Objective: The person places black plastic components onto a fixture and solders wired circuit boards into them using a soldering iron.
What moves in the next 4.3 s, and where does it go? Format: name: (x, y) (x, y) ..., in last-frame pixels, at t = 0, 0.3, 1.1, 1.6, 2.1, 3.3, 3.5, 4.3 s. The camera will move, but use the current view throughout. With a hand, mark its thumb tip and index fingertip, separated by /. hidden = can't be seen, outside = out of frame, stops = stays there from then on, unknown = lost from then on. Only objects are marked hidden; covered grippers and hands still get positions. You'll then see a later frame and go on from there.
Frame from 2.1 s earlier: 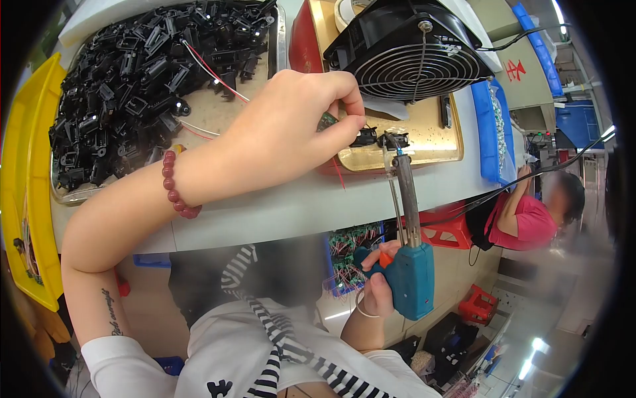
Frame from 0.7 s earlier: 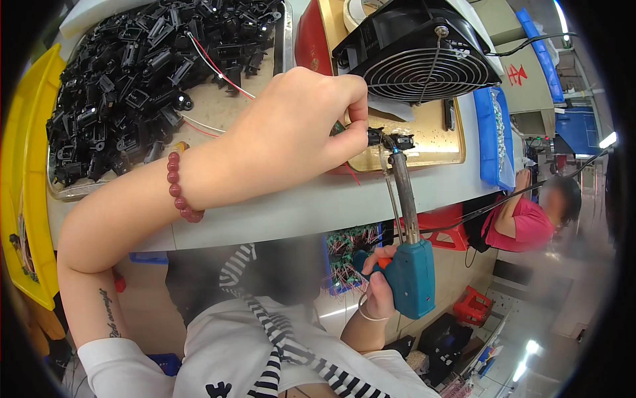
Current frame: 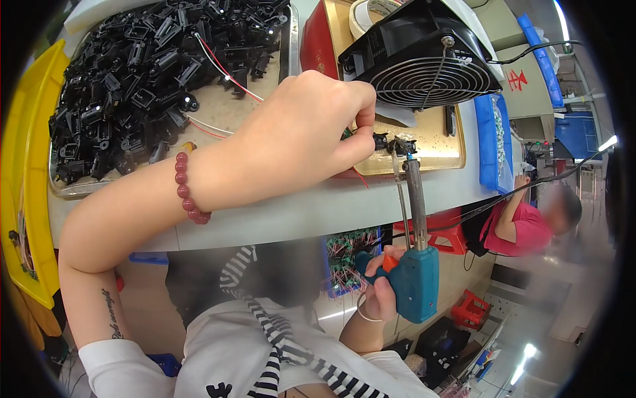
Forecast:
left hand: (358, 129)/(353, 123) (359, 128)/(352, 122) (324, 135)/(338, 123) (349, 133)/(342, 127) (335, 134)/(326, 127) (335, 134)/(328, 126) (333, 134)/(329, 126) (337, 135)/(333, 129)
right hand: (376, 281)/(396, 245) (377, 281)/(397, 245) (383, 278)/(400, 245) (386, 283)/(403, 248) (375, 279)/(384, 260) (369, 269)/(378, 259) (374, 267)/(382, 255) (376, 268)/(384, 258)

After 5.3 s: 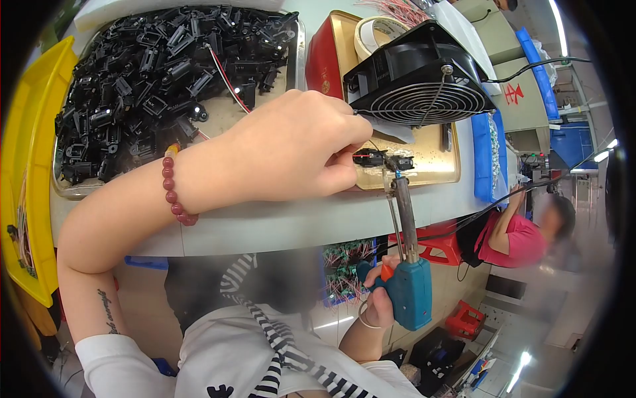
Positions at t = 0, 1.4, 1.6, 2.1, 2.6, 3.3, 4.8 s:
teal soldering gun: (410, 276) (411, 275) (410, 276) (418, 281) (427, 294) (408, 301) (457, 164)
green circuit board with wires: hidden hidden hidden (332, 127) (477, 225) hidden hidden
black plastic component: (370, 158) (370, 158) (370, 158) (370, 158) (119, 205) hidden hidden
left hand: (341, 155)/(338, 147) (343, 152)/(336, 145) (343, 152)/(336, 145) (349, 132)/(331, 107) (405, 243)/(425, 215) unknown
right hand: (376, 289)/(392, 258) (374, 289)/(394, 258) (375, 290)/(395, 257) (383, 295)/(400, 259) (393, 303)/(412, 271) (382, 300)/(396, 266) (457, 184)/(466, 166)

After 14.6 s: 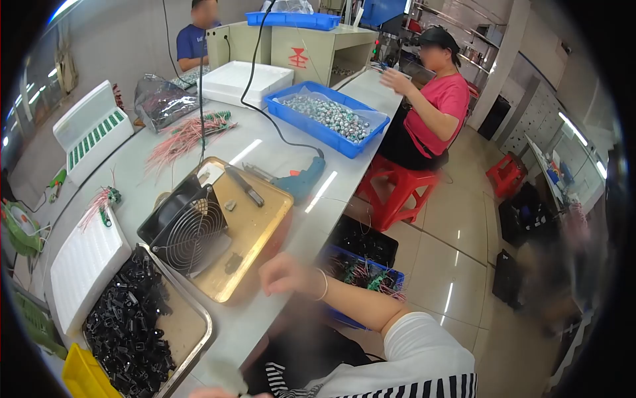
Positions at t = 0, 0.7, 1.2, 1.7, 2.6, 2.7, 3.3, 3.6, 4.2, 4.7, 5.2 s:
left hand: outside outside (257, 377)/(256, 377) (248, 373)/(244, 387) (284, 392)/(277, 378) (287, 390)/(263, 387) outside outside outside outside outside

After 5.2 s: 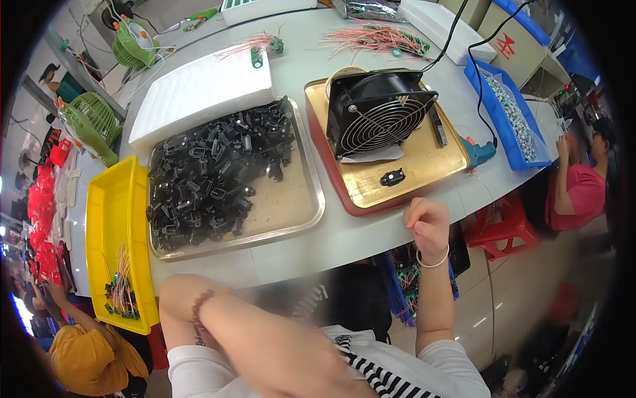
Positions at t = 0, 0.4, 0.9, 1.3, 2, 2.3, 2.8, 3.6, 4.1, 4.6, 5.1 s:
left hand: outside (324, 397)/(332, 383) (318, 357)/(324, 345) (261, 389)/(257, 381) (258, 387)/(259, 381) (265, 343)/(272, 329) (296, 269)/(295, 254) (279, 263)/(275, 257) (277, 262)/(268, 260) (255, 145)/(253, 134) (255, 61)/(254, 58)
right hand: (417, 226)/(412, 224) (422, 250)/(412, 245) (354, 355)/(338, 352) (376, 365)/(374, 368) (398, 372)/(391, 367) (378, 321)/(365, 308) (369, 387)/outside (450, 281)/(452, 267) (442, 196)/(441, 206) (464, 191)/(452, 202) (456, 188)/(450, 203)

